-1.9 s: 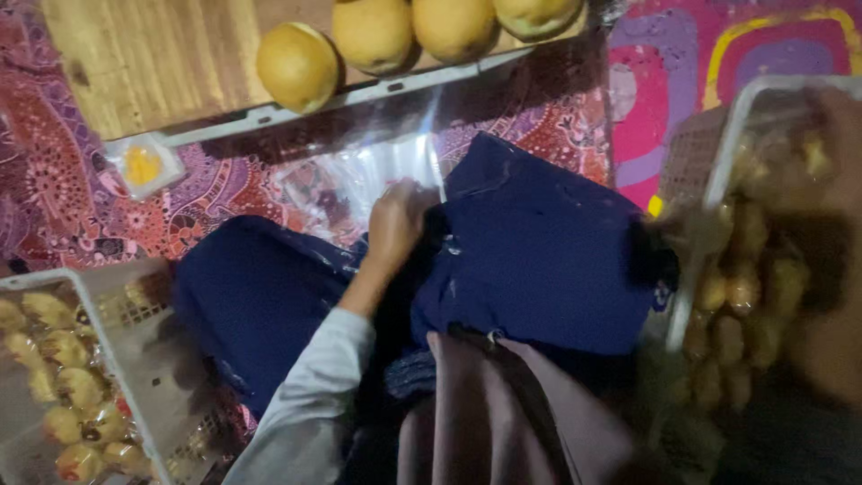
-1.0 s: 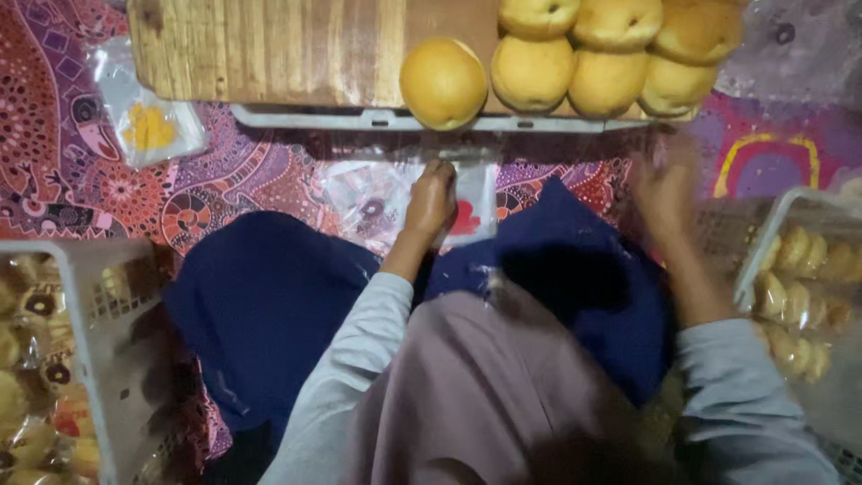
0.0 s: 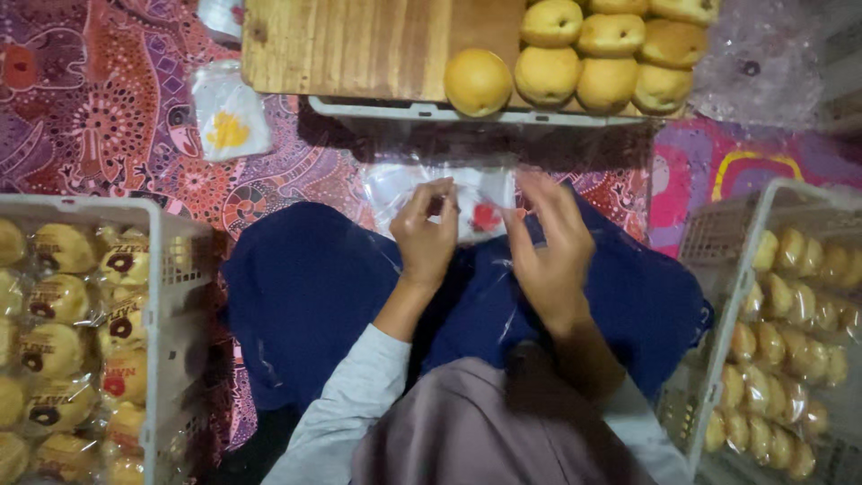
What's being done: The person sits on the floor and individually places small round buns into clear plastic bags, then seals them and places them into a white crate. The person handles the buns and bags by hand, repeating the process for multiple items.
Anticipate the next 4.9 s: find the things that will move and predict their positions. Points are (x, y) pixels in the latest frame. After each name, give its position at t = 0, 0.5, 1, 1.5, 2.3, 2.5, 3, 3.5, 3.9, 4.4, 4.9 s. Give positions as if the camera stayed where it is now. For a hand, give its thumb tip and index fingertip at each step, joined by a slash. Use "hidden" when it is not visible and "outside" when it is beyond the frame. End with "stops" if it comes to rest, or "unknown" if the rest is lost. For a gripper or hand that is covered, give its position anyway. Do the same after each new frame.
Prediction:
round golden bun: (478, 82) (478, 82) (477, 80) (394, 172) (305, 333) (293, 334) (295, 337) (328, 318) (297, 281) (320, 298) (353, 288)
clear plastic bag with red logo: (474, 205) (432, 189) (362, 175) (380, 168) (301, 315) (283, 321) (287, 324) (321, 311) (292, 281) (320, 298) (355, 288)
left hand: (453, 192)/(451, 190) (421, 178)/(392, 150) (319, 158)/(352, 146) (372, 175)/(382, 140) (273, 295)/(281, 283) (272, 298)/(270, 286) (259, 312)/(262, 300) (267, 306)/(281, 294) (269, 302)/(274, 305) (305, 316)/(307, 329) (345, 309)/(342, 318)
right hand: (509, 215)/(513, 184) (433, 229)/(438, 185) (455, 99)/(515, 72) (394, 204)/(417, 147) (322, 318)/(323, 314) (294, 316)/(291, 305) (377, 240)/(368, 220) (357, 277)/(340, 278) (362, 238)/(366, 254) (374, 252)/(380, 247) (450, 231)/(459, 211)

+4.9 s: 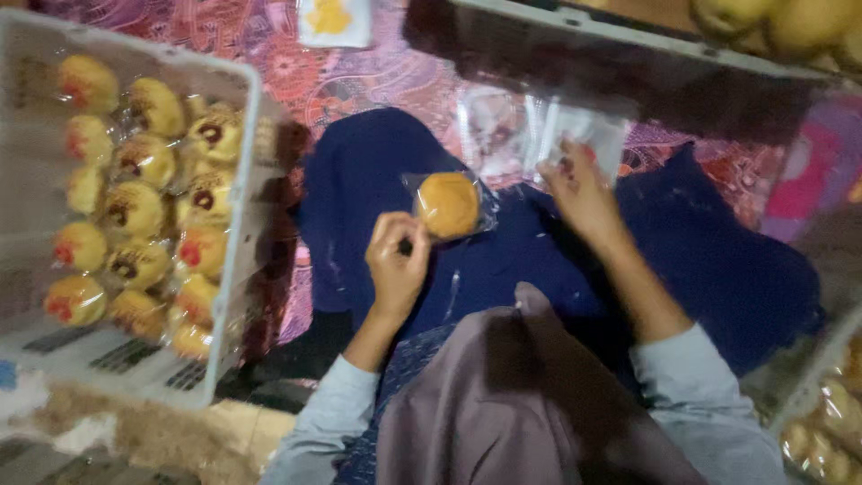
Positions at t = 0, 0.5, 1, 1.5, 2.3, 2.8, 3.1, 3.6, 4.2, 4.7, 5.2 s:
round golden bun: (447, 205) outside outside outside outside outside outside outside outside outside hidden
clear plastic bag with red logo: (450, 205) outside outside outside outside outside outside outside outside outside hidden
round golden bun: (734, 11) (734, 11) (734, 11) (734, 11) (734, 11) (682, 36) (547, 119) (600, 166) (610, 111) (472, 186) (390, 261)
clear plastic bag with maroon logo: hidden (487, 122) (501, 110) (578, 118) (554, 83) (500, 80) (514, 70) (514, 86) (610, 111) (470, 192) (389, 237)
left hand: (425, 228)/(419, 237) (521, 115)/(508, 94) (506, 116)/(509, 108) (543, 95)/(534, 54) (559, 39)/(542, 36) (487, 54)/(493, 35) (512, 78)/(508, 44) (490, 69)/(495, 65) (625, 223)/(564, 159) (495, 229)/(503, 215) (354, 211)/(360, 199)
right hand: (545, 169)/(554, 150) outside (675, 189)/(679, 176) (614, 139)/(643, 95) (602, 107)/(615, 85) (671, 55)/(718, 27) (542, 162)/(594, 97) (573, 191)/(637, 138) (580, 153)/(649, 85) (503, 200)/(484, 168) (396, 227)/(399, 214)

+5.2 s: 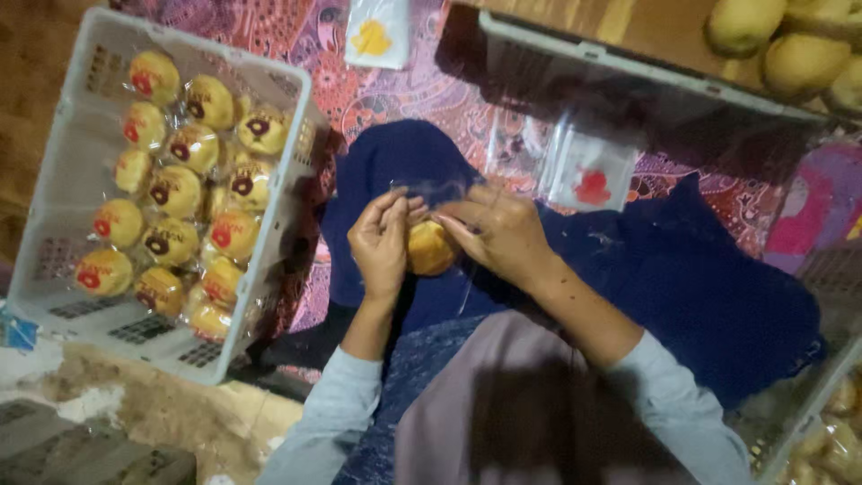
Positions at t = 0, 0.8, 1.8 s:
round golden bun: (428, 247) (444, 236) (447, 232)
left hand: (400, 198)/(405, 189) (398, 208)/(382, 187) (374, 203)/(408, 195)
right hand: (439, 214)/(443, 202) (463, 224)/(446, 210) (478, 190)/(467, 203)

